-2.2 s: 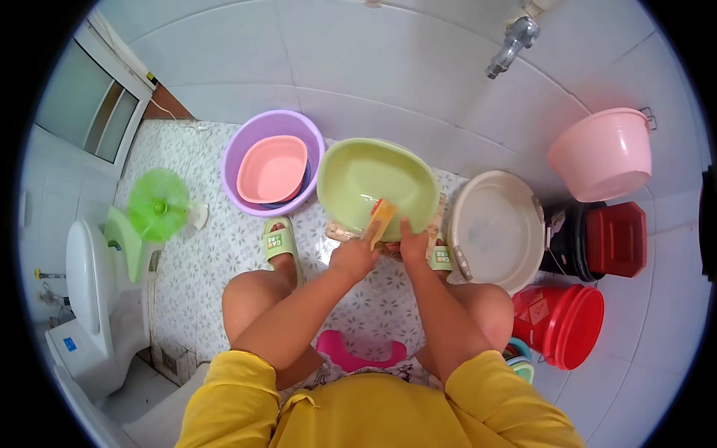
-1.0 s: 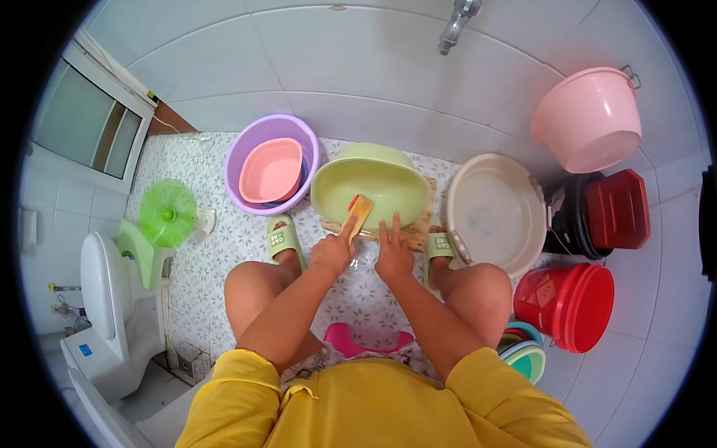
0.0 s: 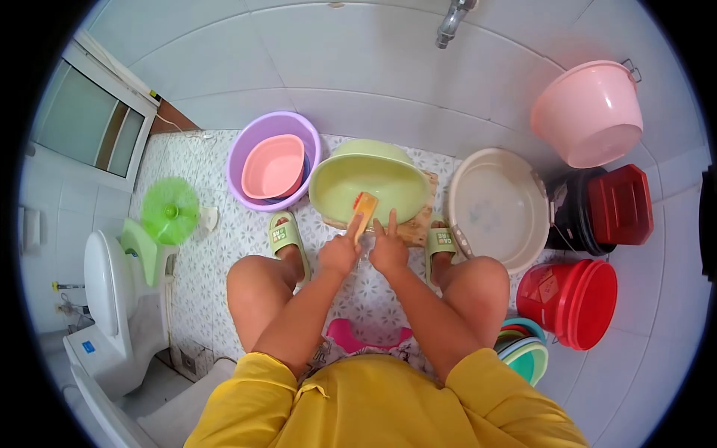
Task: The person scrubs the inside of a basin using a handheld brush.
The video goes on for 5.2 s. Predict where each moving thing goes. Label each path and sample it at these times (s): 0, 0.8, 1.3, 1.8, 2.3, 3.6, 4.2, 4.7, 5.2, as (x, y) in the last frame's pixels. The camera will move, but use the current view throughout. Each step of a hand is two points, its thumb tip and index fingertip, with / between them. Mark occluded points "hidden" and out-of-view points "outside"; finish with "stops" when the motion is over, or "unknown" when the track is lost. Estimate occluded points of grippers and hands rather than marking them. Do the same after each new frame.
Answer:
light green plastic basin: (369, 184) (350, 184) (354, 189) (357, 188) (355, 188) (362, 189) (372, 181) (373, 181) (368, 179)
wooden scrub brush with red bristles: (362, 214) (341, 211) (345, 217) (367, 222) (370, 222) (348, 212) (346, 208) (375, 221) (385, 218)
left hand: (358, 248)/(357, 214) (344, 243)/(336, 209) (349, 248)/(343, 215) (366, 258)/(362, 222) (368, 257)/(363, 220) (352, 250)/(346, 212) (344, 249)/(342, 209) (370, 262)/(376, 223) (385, 257)/(384, 215)
right hand: (376, 247)/(377, 219) (384, 224)/(385, 210) (379, 236)/(388, 207) (384, 229)/(386, 210) (385, 227)/(386, 209) (398, 223)/(397, 204) (405, 220)/(405, 204) (404, 220)/(403, 206) (401, 220)/(401, 196)

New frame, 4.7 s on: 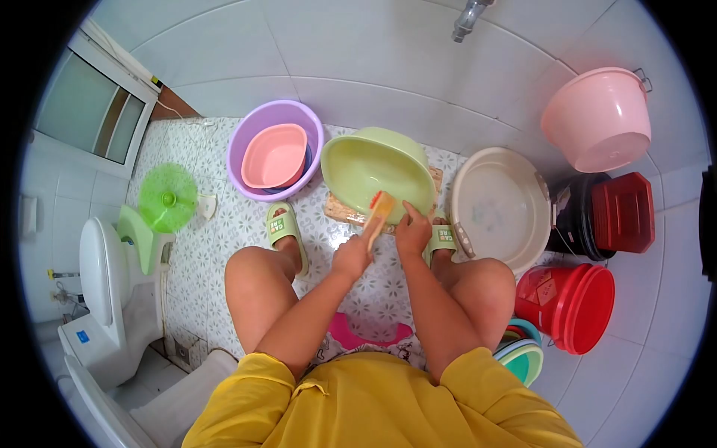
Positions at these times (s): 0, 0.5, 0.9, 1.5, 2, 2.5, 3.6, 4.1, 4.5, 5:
light green plastic basin: (378, 175) (372, 172) (373, 174) (365, 173) (372, 173) (363, 174) (368, 177) stops
wooden scrub brush with red bristles: (378, 215) (389, 213) (352, 198) (341, 189) (381, 204) (370, 204) (345, 202) (359, 214) (378, 221) (352, 219)
left hand: (370, 258)/(379, 217) (387, 253)/(387, 210) (353, 239)/(351, 199) (334, 225)/(341, 188) (377, 245)/(383, 202) (371, 246)/(369, 203) (349, 231)/(343, 203) (361, 245)/(359, 215) (373, 255)/(375, 223) (351, 250)/(346, 220)

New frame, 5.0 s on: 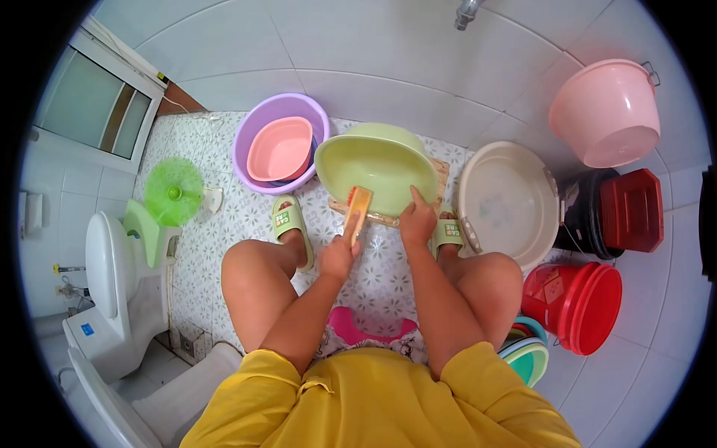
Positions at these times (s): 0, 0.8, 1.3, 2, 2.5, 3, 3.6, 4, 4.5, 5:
light green plastic basin: (376, 169) (372, 167) (372, 169) (374, 168) (376, 169) (378, 168) (375, 167) (368, 167) (369, 168) (360, 166)
wooden scrub brush with red bristles: (356, 212) (381, 217) (352, 205) (361, 205) (354, 199) (376, 196) (383, 197) (364, 193) (359, 196) (358, 196)
left hand: (356, 244)/(351, 213) (376, 252)/(377, 221) (354, 238)/(350, 207) (362, 238)/(354, 203) (358, 236)/(351, 199) (373, 231)/(374, 194) (384, 229)/(382, 194) (366, 228)/(362, 190) (360, 230)/(357, 191) (363, 231)/(355, 193)
right hand: (413, 205)/(413, 187) (409, 205)/(407, 189) (408, 208)/(407, 191) (409, 208)/(408, 192) (409, 209)/(408, 193) (409, 209)/(413, 189) (410, 209)/(410, 189) (405, 206)/(406, 186) (416, 202)/(415, 185) (387, 203)/(391, 198)

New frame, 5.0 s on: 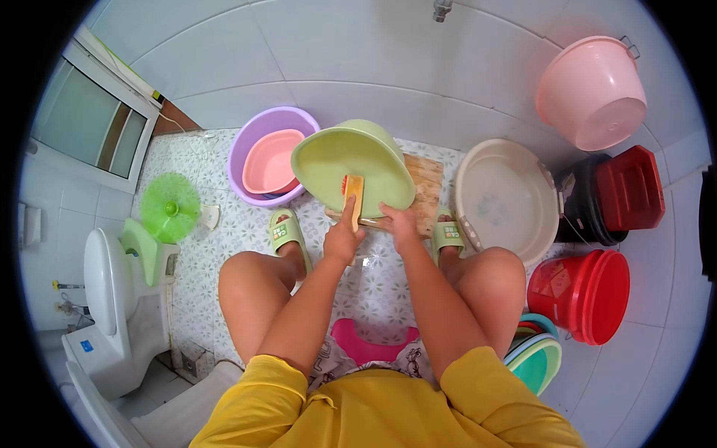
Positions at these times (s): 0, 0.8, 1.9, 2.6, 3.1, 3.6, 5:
light green plastic basin: (353, 169) (353, 169) (350, 170) (372, 164) stops
left hand: (361, 235)/(350, 197) (343, 228)/(343, 192) (355, 247)/(346, 204) (344, 239)/(345, 199) (341, 239)/(343, 197) (344, 236)/(350, 196) (351, 207)/(348, 183)

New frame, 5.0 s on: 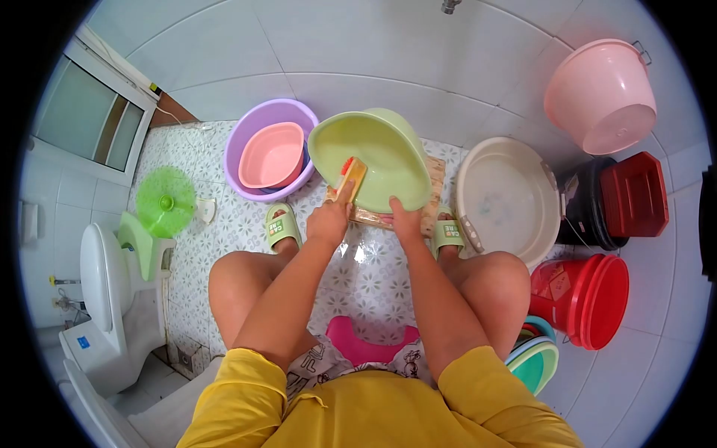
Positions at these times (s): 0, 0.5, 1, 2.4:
wooden scrub brush with red bristles: (350, 183) (377, 203) (350, 179) (344, 184)
left hand: (350, 205)/(347, 180) (375, 219)/(366, 181) (345, 213)/(341, 176) (331, 220)/(337, 179)

